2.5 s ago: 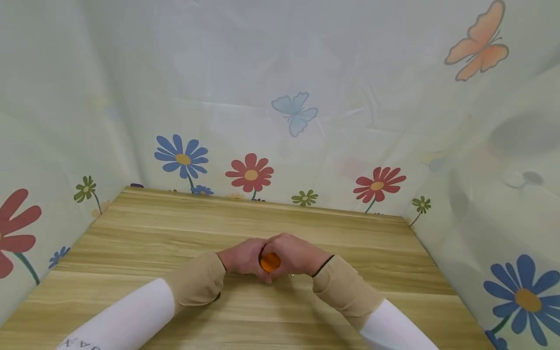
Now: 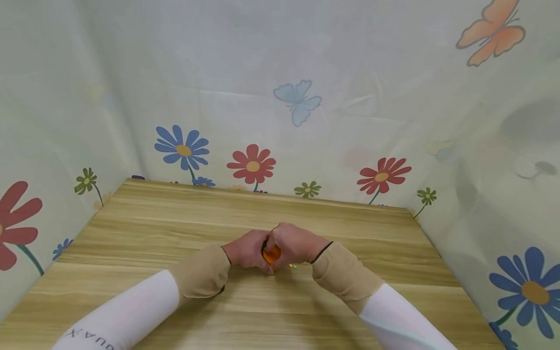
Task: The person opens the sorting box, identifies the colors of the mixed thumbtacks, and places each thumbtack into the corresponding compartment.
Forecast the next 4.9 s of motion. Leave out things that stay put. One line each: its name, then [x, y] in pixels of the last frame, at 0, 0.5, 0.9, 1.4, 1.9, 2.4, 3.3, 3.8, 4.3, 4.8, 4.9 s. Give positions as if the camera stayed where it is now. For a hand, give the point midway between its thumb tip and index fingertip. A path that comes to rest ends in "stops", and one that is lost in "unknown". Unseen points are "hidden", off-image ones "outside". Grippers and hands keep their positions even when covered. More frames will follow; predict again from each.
round orange tin lid: [272, 254] [272, 253] [274, 252] [275, 250] [276, 249] [277, 248] [281, 244] [283, 241] [288, 236] [293, 231] [296, 231]
right hand: [275, 261] [274, 261] [276, 258] [276, 255] [277, 254] [279, 252] [285, 246] [284, 241] [290, 237] [295, 232] [297, 232]

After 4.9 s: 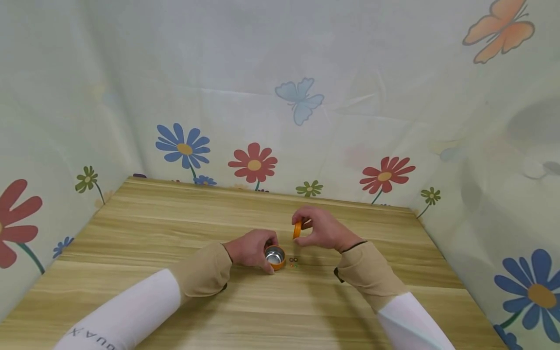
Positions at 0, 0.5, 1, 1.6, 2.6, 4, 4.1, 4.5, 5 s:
round orange tin lid: [297, 230] [302, 233] [303, 238] [305, 240] [304, 240] [303, 242] [303, 242] [303, 242] hidden
right hand: [298, 232] [305, 234] [308, 240] [305, 237] [306, 242] [300, 240] [299, 241] [297, 249] [297, 255]

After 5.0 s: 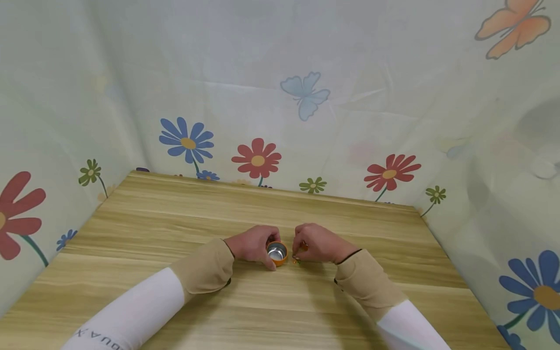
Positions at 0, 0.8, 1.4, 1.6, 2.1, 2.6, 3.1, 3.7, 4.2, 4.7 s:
blue thumbtack: [294, 256] [293, 256] [293, 255] [292, 254] [290, 251] [290, 250] [291, 248] [288, 243] [287, 238] [290, 243]
right hand: [300, 253] [299, 254] [298, 252] [297, 251] [295, 249] [296, 247] [296, 246] [294, 242] [293, 239] [296, 245]

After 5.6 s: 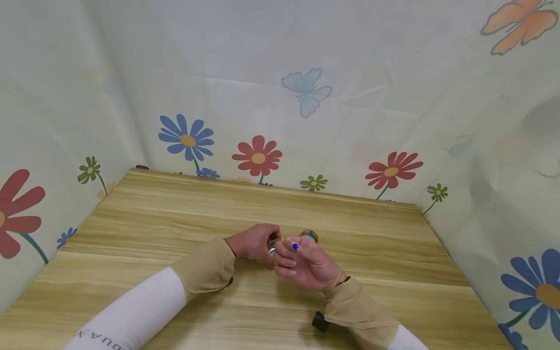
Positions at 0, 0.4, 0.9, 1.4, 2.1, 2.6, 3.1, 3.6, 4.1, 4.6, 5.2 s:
blue thumbtack: [295, 246] [294, 247] [294, 247] [294, 246] [290, 245] [277, 241] [277, 238] [277, 242] [276, 246] hidden hidden
right hand: [301, 247] [299, 248] [299, 248] [299, 248] [296, 247] [284, 241] [283, 237] [282, 243] stops

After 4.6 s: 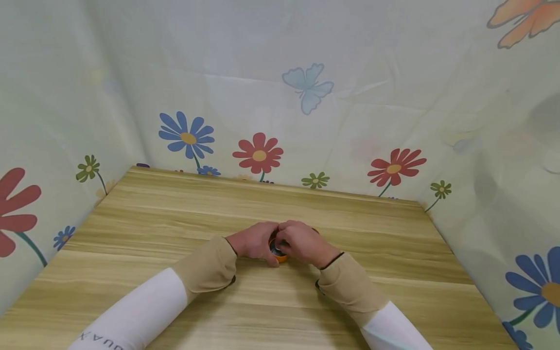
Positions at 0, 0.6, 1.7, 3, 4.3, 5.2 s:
black thumbtack: hidden hidden hidden [303, 252] [294, 241] [295, 238]
right hand: [282, 244] [282, 245] [284, 243] [306, 244] [302, 240] [299, 240]

